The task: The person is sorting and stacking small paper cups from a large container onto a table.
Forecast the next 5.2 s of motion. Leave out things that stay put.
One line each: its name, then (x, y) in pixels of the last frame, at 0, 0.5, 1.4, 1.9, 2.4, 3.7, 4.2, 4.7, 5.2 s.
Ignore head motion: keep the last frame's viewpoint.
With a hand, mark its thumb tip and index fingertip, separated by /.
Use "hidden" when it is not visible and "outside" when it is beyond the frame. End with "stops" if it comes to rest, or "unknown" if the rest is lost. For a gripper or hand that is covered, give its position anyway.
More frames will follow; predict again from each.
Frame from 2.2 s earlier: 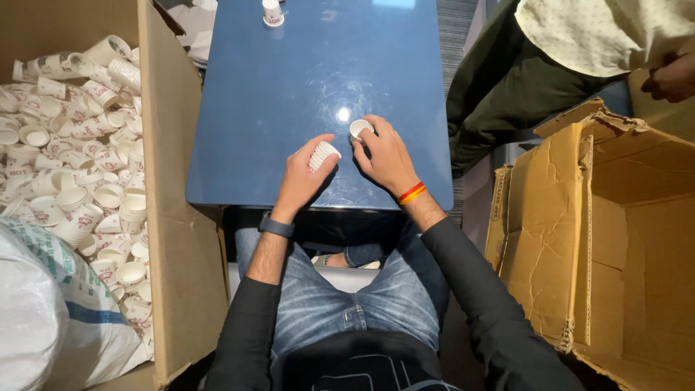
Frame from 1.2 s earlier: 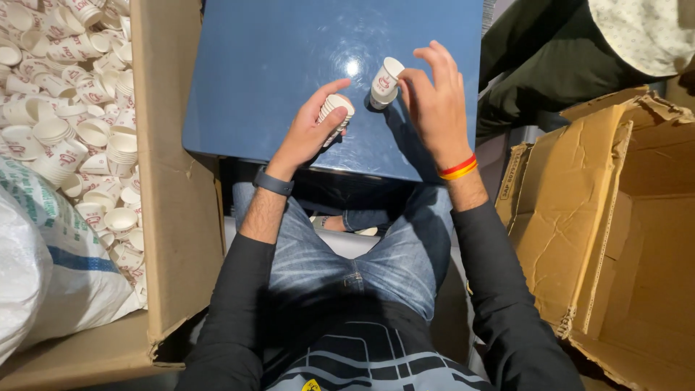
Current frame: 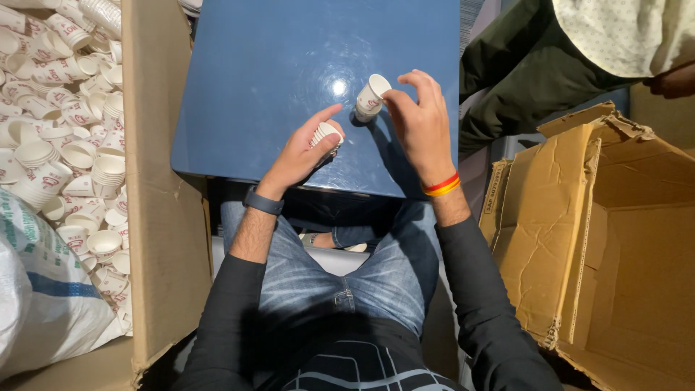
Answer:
left hand: (339, 138)/(341, 108) (336, 133)/(341, 107) (331, 135)/(336, 108) (331, 137)/(338, 110) (334, 147)/(341, 110) (327, 152)/(335, 104) (328, 151)/(336, 104) (328, 150)/(335, 102) (342, 154)/(330, 98)
right hand: (389, 106)/(389, 94) (381, 123)/(384, 104) (388, 330)/(392, 319) (343, 153)/(342, 144) (397, 102)/(399, 98) (362, 119)/(379, 83) (360, 117)/(374, 86) (359, 120)/(374, 89) (348, 152)/(348, 130)

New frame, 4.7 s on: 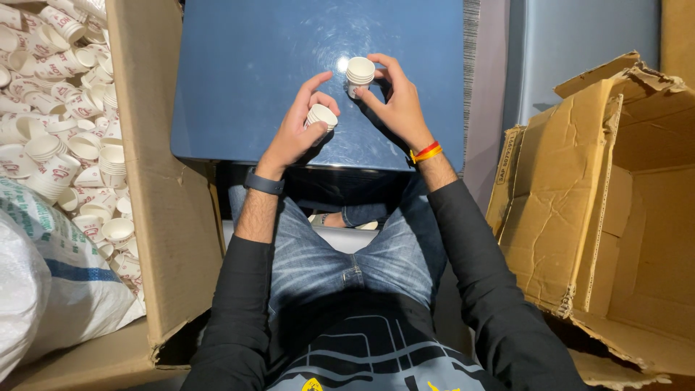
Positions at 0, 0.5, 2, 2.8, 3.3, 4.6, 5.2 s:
stack of white paper cups: (320, 119) (330, 114) (335, 118) (334, 117) (334, 116) (332, 111) (335, 116)
paper cup with red print: hidden hidden (339, 85) (345, 64) (346, 64) hidden hidden
paper cup with red print: hidden hidden hidden hidden hidden (335, 107) (351, 53)
left hand: (325, 125)/(329, 74) (340, 129)/(324, 70) stops
right hand: (357, 92)/(371, 56) (345, 126)/(343, 103) (350, 105)/(349, 96) (356, 80)/(355, 67) (356, 98)/(367, 68) (348, 127)/(345, 119) (362, 64)/(359, 53)

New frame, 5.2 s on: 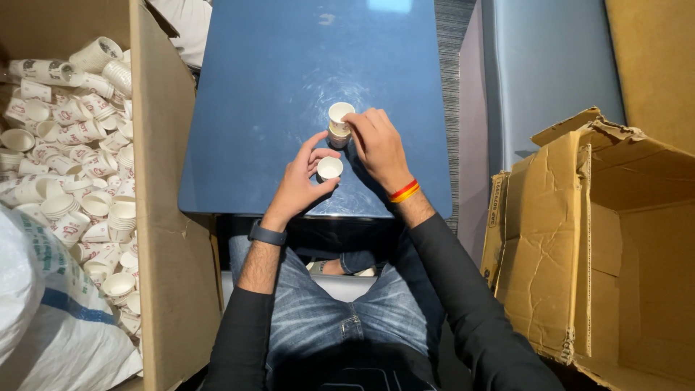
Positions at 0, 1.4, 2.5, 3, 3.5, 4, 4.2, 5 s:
stack of white paper cups: (339, 135) (335, 114) (336, 127) (341, 136) (347, 133) stops
left hand: (338, 181)/(327, 131) (347, 130)/(349, 110) (346, 138)/(346, 112) (349, 148)/(348, 119) (352, 173)/(319, 123) (355, 169)/(331, 122) stops
right hand: (351, 125)/(348, 116) outside outside (463, 14)/(466, 18) outside/(470, 7) (467, 42)/(470, 62) (465, 38)/(470, 61) (463, 36)/(470, 59)

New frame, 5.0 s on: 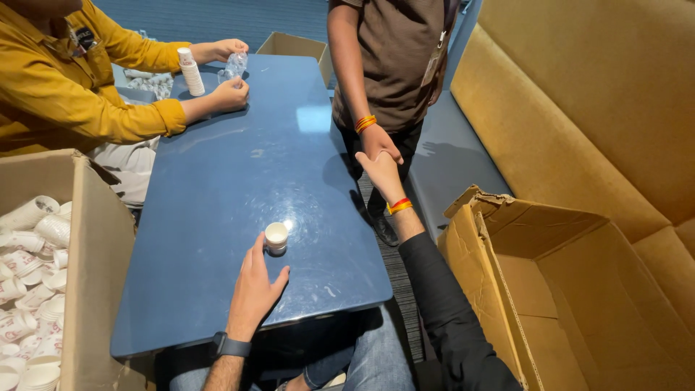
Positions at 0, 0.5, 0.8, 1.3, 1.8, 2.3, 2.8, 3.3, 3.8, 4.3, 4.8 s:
stack of white paper cups: (276, 238) (276, 238) (278, 243) (284, 249) (284, 255) (283, 256) (282, 259) (270, 247) (264, 243) (272, 259) (274, 257)
short stack of paper cups: hidden hidden hidden hidden hidden hidden hidden hidden hidden (84, 328) (283, 244)
left hand: (288, 270)/(260, 232) (289, 268)/(259, 233) (288, 254)/(261, 228) (287, 258)/(275, 237) (281, 266)/(278, 244) (288, 264)/(277, 243) (290, 266)/(277, 245) (284, 256)/(271, 238) (286, 251)/(271, 230) (292, 266)/(275, 244) (289, 265)/(274, 243)
right hand: (358, 152)/(369, 167) (351, 185)/(367, 167) (293, 249)/(300, 227) (287, 261)/(288, 239) (283, 270)/(286, 248) (281, 272)/(285, 249) outside/(33, 381) outside outside (89, 350)/(40, 326) (286, 256)/(289, 245)

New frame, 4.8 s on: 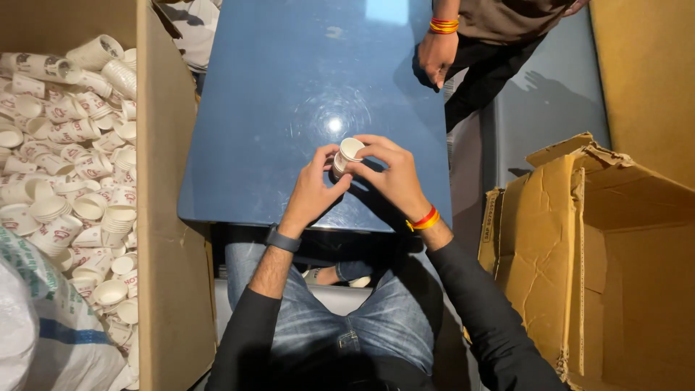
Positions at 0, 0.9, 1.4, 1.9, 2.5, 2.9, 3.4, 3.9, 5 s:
stack of white paper cups: (341, 166) (342, 162) (340, 157) (330, 162) (320, 168) (323, 167) (330, 159) (330, 159) (301, 204)
nested white paper cups: hidden hidden hidden hidden hidden hidden (92, 212) (335, 238) hidden
left hand: (350, 176)/(338, 147) (354, 170)/(341, 138) (348, 169)/(337, 137) (340, 164)/(329, 131) (363, 169)/(348, 133) (362, 175)/(346, 139) (352, 183)/(324, 137) (344, 249)/(355, 236) (314, 238)/(308, 183)
right hand: (350, 166)/(356, 155) (360, 151)/(360, 139) (350, 163)/(348, 152) (261, 163)/(258, 151) (130, 229)/(130, 225) (145, 229)/(143, 221) (101, 232)/(118, 210) (341, 258)/(346, 245) (320, 220)/(302, 190)

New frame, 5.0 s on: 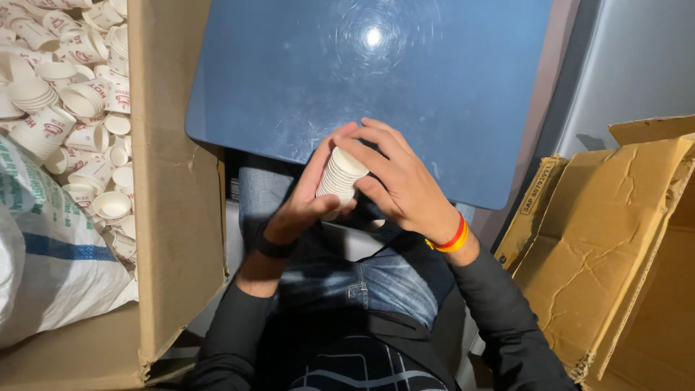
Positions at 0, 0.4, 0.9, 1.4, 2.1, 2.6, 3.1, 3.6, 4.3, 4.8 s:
stack of white paper cups: (343, 174) (360, 203) (364, 207) (371, 205) (369, 214) (368, 215) (371, 215) (371, 200) (369, 204) (370, 212)
paper cup with red print: hidden hidden (422, 81) (405, 99) stops
paper cup with red print: hidden hidden hidden hidden hidden (406, 124) (413, 88) (412, 91) hidden hidden
paper cup with red print: hidden hidden hidden hidden hidden hidden hidden (395, 151) (412, 88) hidden
left hand: (346, 204)/(346, 128) (370, 187)/(386, 173) (368, 182)/(389, 177) (382, 175)/(400, 172) (377, 186)/(400, 190) (379, 185)/(399, 186) (381, 187)/(401, 187) (388, 178)/(401, 169) (380, 177)/(397, 149) (374, 183)/(398, 154)
right hand: (357, 183)/(342, 144) (387, 204)/(383, 194) (428, 92)/(430, 85) (399, 192)/(395, 182) (413, 132)/(420, 109) (433, 125)/(433, 120) (419, 116)/(426, 92) (416, 161)/(412, 153) (394, 198)/(388, 183) (432, 94)/(437, 87)

